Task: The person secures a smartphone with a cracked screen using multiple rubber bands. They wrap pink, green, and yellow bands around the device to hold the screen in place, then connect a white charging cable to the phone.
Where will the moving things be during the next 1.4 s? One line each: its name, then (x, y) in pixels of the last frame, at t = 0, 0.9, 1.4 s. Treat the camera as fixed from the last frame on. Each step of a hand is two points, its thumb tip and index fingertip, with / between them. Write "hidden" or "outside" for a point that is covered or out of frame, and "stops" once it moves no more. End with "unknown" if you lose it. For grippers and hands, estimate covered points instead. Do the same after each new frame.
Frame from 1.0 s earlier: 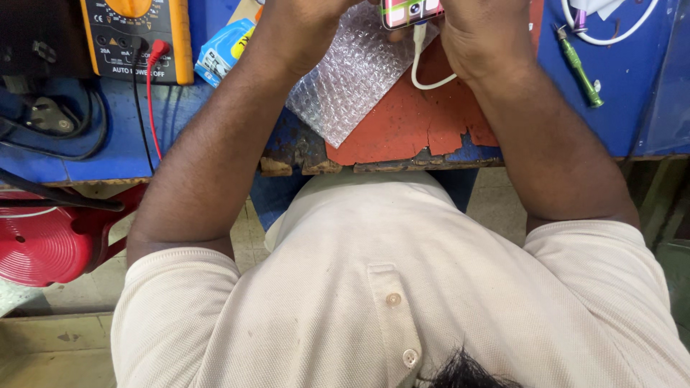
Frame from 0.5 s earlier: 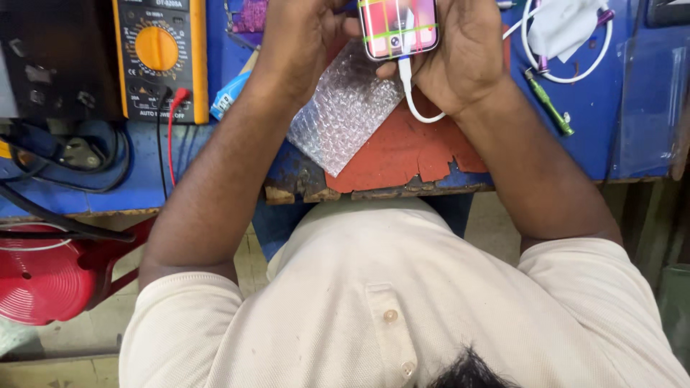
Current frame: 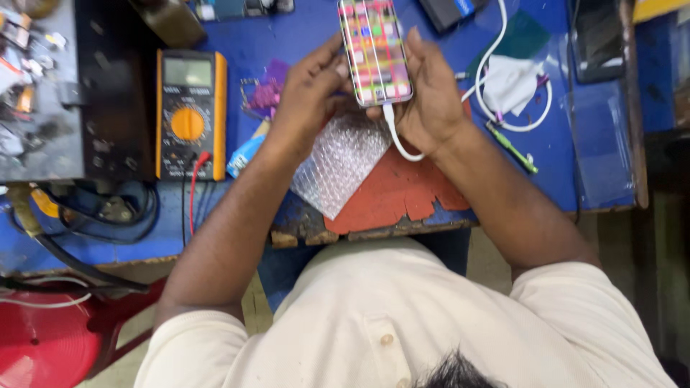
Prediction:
smartphone with colored lines across its screen: (375, 50) (381, 58) (380, 80)
left hand: (346, 68)/(350, 29) (348, 70)/(359, 47) (347, 76)/(358, 55)
right hand: (418, 29)/(363, 41) (384, 63)/(378, 45) (402, 62)/(384, 54)

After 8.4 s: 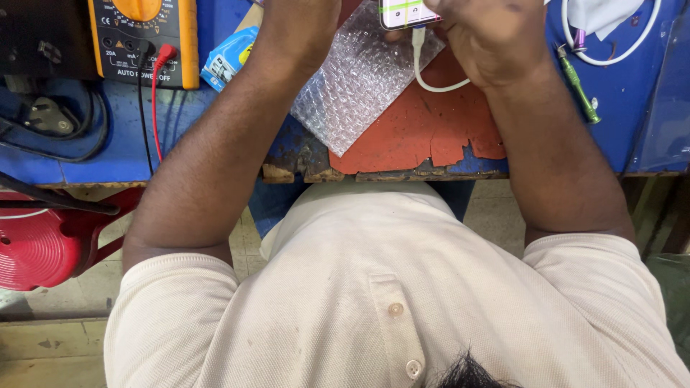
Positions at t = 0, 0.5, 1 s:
smartphone with colored lines across its screen: (408, 12) (407, 12) (420, 6)

